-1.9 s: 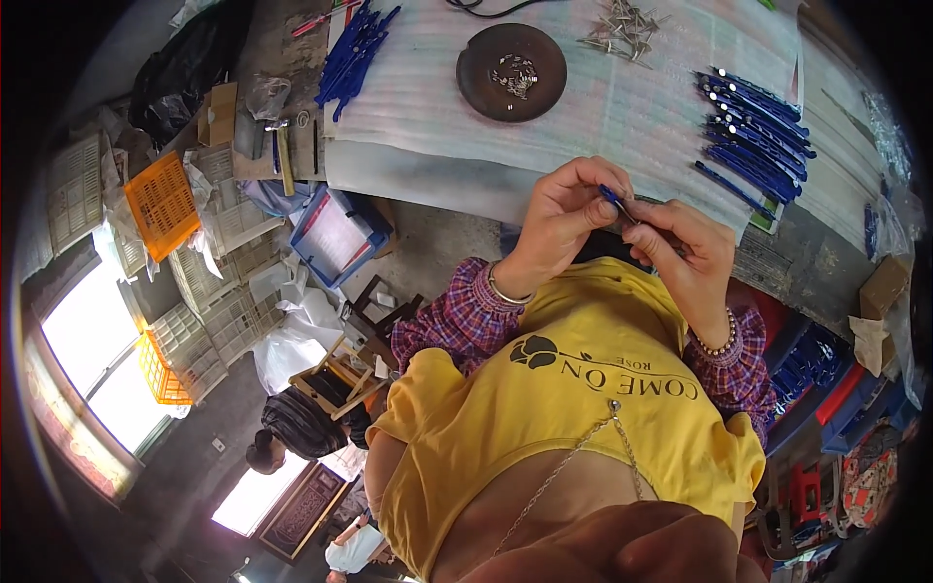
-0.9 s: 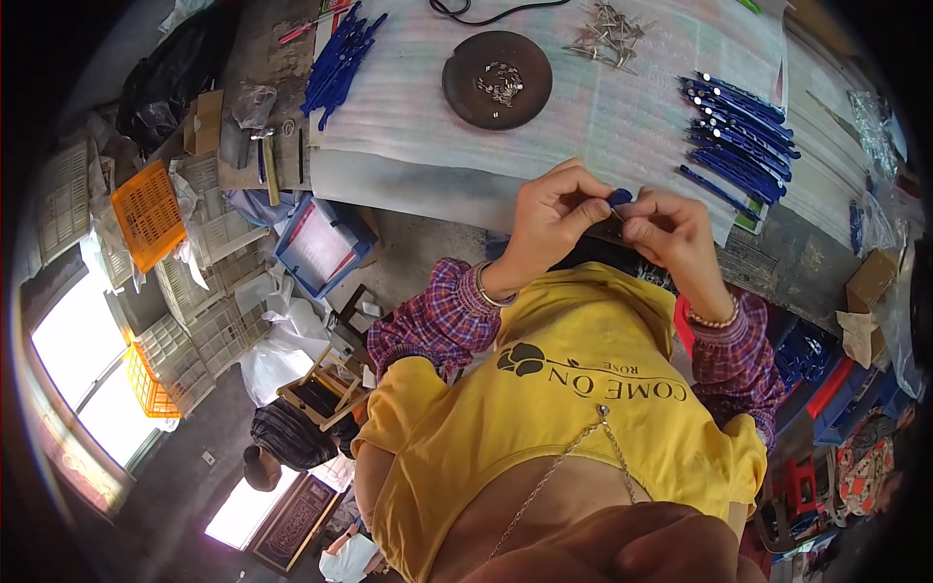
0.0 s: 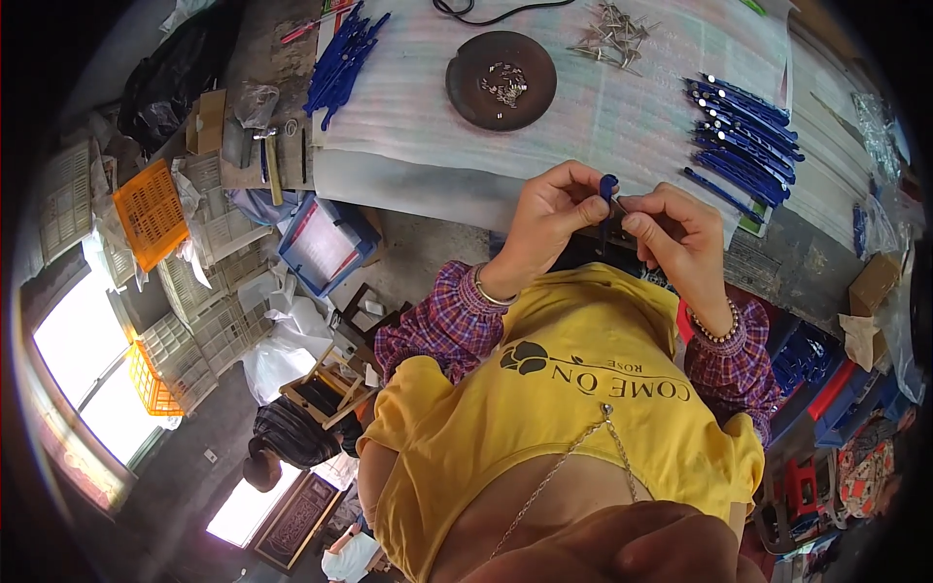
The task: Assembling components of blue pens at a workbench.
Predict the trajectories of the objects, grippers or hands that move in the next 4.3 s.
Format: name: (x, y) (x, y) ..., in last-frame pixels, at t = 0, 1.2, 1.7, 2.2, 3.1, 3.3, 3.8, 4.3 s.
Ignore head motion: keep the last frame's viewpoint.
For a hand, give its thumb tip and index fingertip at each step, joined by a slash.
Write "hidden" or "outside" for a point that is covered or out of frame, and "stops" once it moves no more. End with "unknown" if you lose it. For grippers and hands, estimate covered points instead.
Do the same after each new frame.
right hand: (630, 220)/(624, 211) (614, 221)/(613, 207) (618, 217)/(616, 198) (618, 218)/(615, 205) (632, 203)/(632, 196) (629, 203)/(627, 193) (640, 213)/(635, 192) (623, 228)/(618, 213)

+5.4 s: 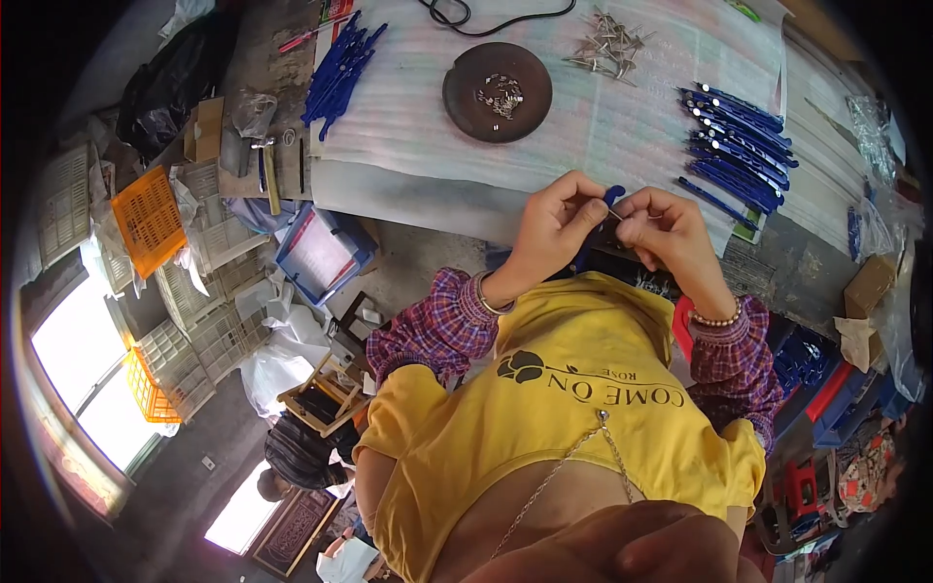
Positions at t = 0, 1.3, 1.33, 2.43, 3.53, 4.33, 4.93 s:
blue plastic pen-like arm: (602, 213) (610, 228) (610, 228) (665, 246) (638, 235) (650, 248) (614, 227)
metal threaded rod with thumbwheel: (620, 217) (625, 209) (624, 209) hidden hidden hidden (633, 254)
left hand: (605, 206)/(606, 199) (610, 222)/(611, 174) (609, 223)/(610, 175) (623, 278)/(652, 267) (609, 256)/(624, 245) (639, 276)/(653, 240) (624, 247)/(627, 234)
right hand: (621, 225)/(622, 226) (634, 207)/(635, 201) (634, 207)/(635, 201) (666, 220)/(669, 207) (658, 241)/(657, 229) (662, 257)/(663, 238) (717, 208)/(717, 192)

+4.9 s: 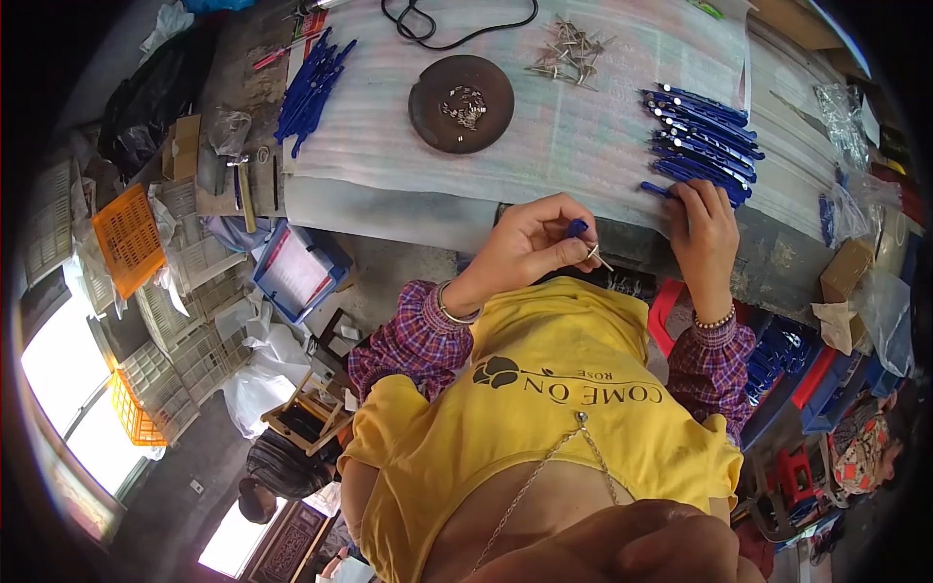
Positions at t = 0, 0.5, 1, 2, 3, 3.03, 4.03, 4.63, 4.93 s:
blue plastic pen-like arm: (576, 230) (568, 212) (572, 209) (554, 191) (592, 194) (593, 192) (587, 231) (590, 227) (605, 227)
metal threaded rod with thumbwheel: (596, 255) (592, 235) (597, 223) (564, 183) (614, 183) (613, 180) (614, 221) (620, 221) (633, 239)
blue plastic pen-like arm: (674, 197) (665, 205) (649, 239) (628, 258) (618, 275) (618, 276) (658, 233) (647, 247) (645, 254)
left hand: (587, 249)/(589, 236) (582, 228)/(588, 221) (589, 222)/(594, 212) (544, 191)/(545, 161) (600, 198)/(598, 164) (599, 192)/(598, 160) (610, 228)/(612, 215) (613, 226)/(617, 212) (620, 244)/(625, 227)
right hand: (682, 206)/(681, 190) (668, 212)/(662, 200) (663, 220)/(641, 205) (643, 235)/(624, 227) (623, 255)/(615, 240) (622, 255)/(613, 241) (670, 236)/(671, 212) (672, 237)/(663, 223) (655, 253)/(651, 240)

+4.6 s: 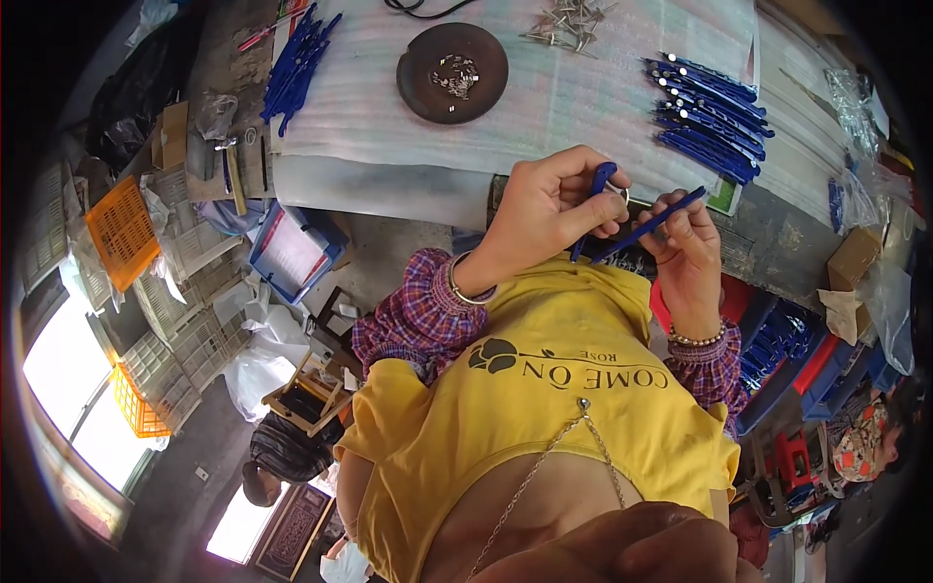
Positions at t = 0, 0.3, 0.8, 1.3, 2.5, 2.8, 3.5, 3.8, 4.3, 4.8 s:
blue plastic pen-like arm: (592, 201) (608, 201) (610, 206) (625, 229) (605, 229) (602, 230) (628, 259) (626, 262) (629, 243) (610, 215)
metal threaded rod with thumbwheel: (624, 195) (637, 214) (637, 222) hidden (641, 232) (640, 233) (653, 242) (659, 247) (663, 229) (651, 217)
blue plastic pen-like arm: (652, 223) (649, 230) (651, 226) (643, 266) (691, 172) (687, 172) (673, 179) (655, 218) (676, 224) (664, 238)
left hand: (617, 200)/(620, 185) (624, 219)/(629, 201) (616, 224)/(622, 209) (615, 234)/(627, 225) (627, 236)/(637, 221) (624, 235)/(634, 220) (591, 240)/(632, 241) (593, 241)/(642, 242) (627, 231)/(644, 227) (632, 216)/(640, 208)
right hand: (678, 213)/(669, 199) (660, 229)/(656, 216) (650, 233)/(649, 219) (647, 231)/(640, 215) (671, 235)/(676, 200) (668, 242)/(686, 191) (669, 241)/(677, 203) (682, 255)/(678, 233) (682, 235)/(679, 215) (679, 232)/(684, 191)

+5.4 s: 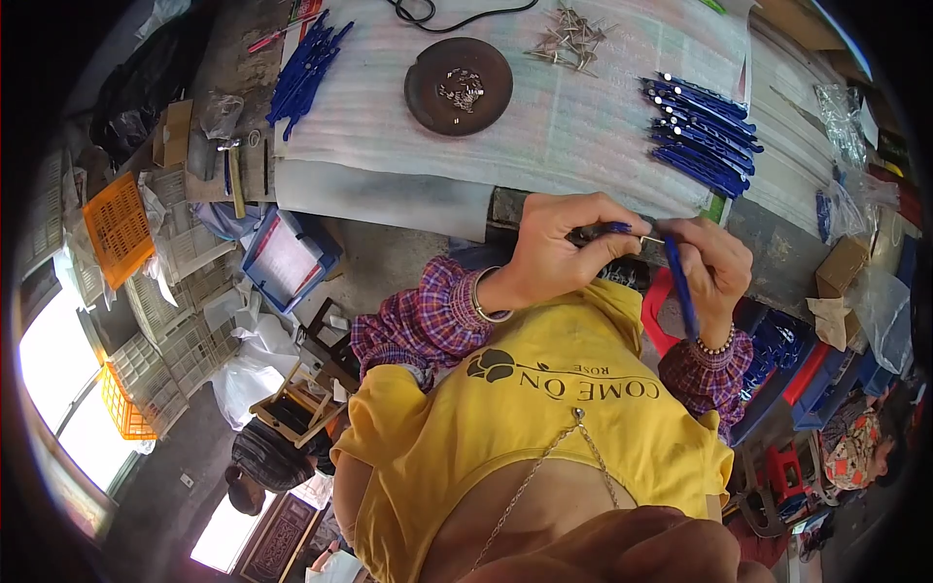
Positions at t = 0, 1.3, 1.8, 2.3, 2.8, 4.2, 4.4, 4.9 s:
blue plastic pen-like arm: (604, 229) (606, 237) (612, 216) (616, 228) (616, 229) (619, 217) stops
metal threaded rod with thumbwheel: (647, 239) (653, 243) (650, 219) (657, 234) stops
blue plastic pen-like arm: (681, 284) (663, 223) (666, 229) (700, 271) (716, 267) (677, 227) (677, 227) (679, 235)
right hand: (674, 241)/(672, 222) (671, 251)/(672, 230) (670, 237)/(680, 200) (660, 239)/(667, 207) (668, 243)/(672, 221) (668, 254)/(658, 262) (674, 257)/(672, 241) (677, 254)/(677, 226)

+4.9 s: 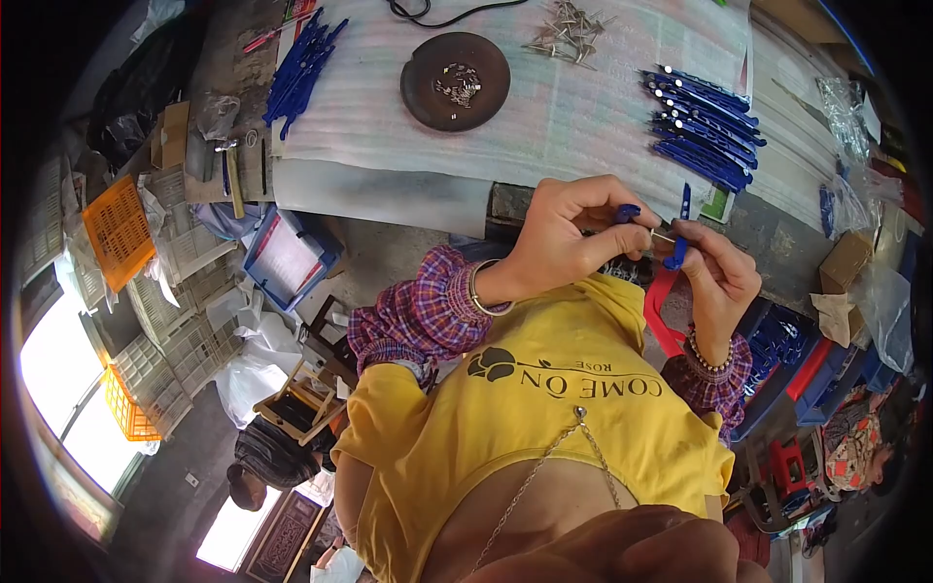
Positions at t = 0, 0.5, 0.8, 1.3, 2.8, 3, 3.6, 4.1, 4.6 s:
metal threaded rod with thumbwheel: (656, 235) (658, 221) (657, 216) (661, 217) (659, 233) (661, 239) (661, 226) (654, 212) (657, 224)
blue plastic pen-like arm: (682, 230) (678, 224) (673, 230) (670, 240) (681, 199) (683, 204) (686, 234) (666, 240) (672, 276)
left hand: (642, 237)/(645, 223) (641, 227)/(646, 215) (641, 220)/(644, 207) (645, 219)/(648, 206) (643, 236)/(648, 224) (643, 241)/(649, 226) (640, 228)/(648, 215) (640, 213)/(645, 199) (641, 227)/(646, 215)
right hand: (680, 250)/(680, 222) (680, 239)/(684, 224) (677, 234)/(677, 214) (679, 235)/(676, 201) (689, 229)/(676, 220) (697, 231)/(687, 204) (683, 232)/(683, 205) (675, 241)/(690, 181) (688, 242)/(690, 210)

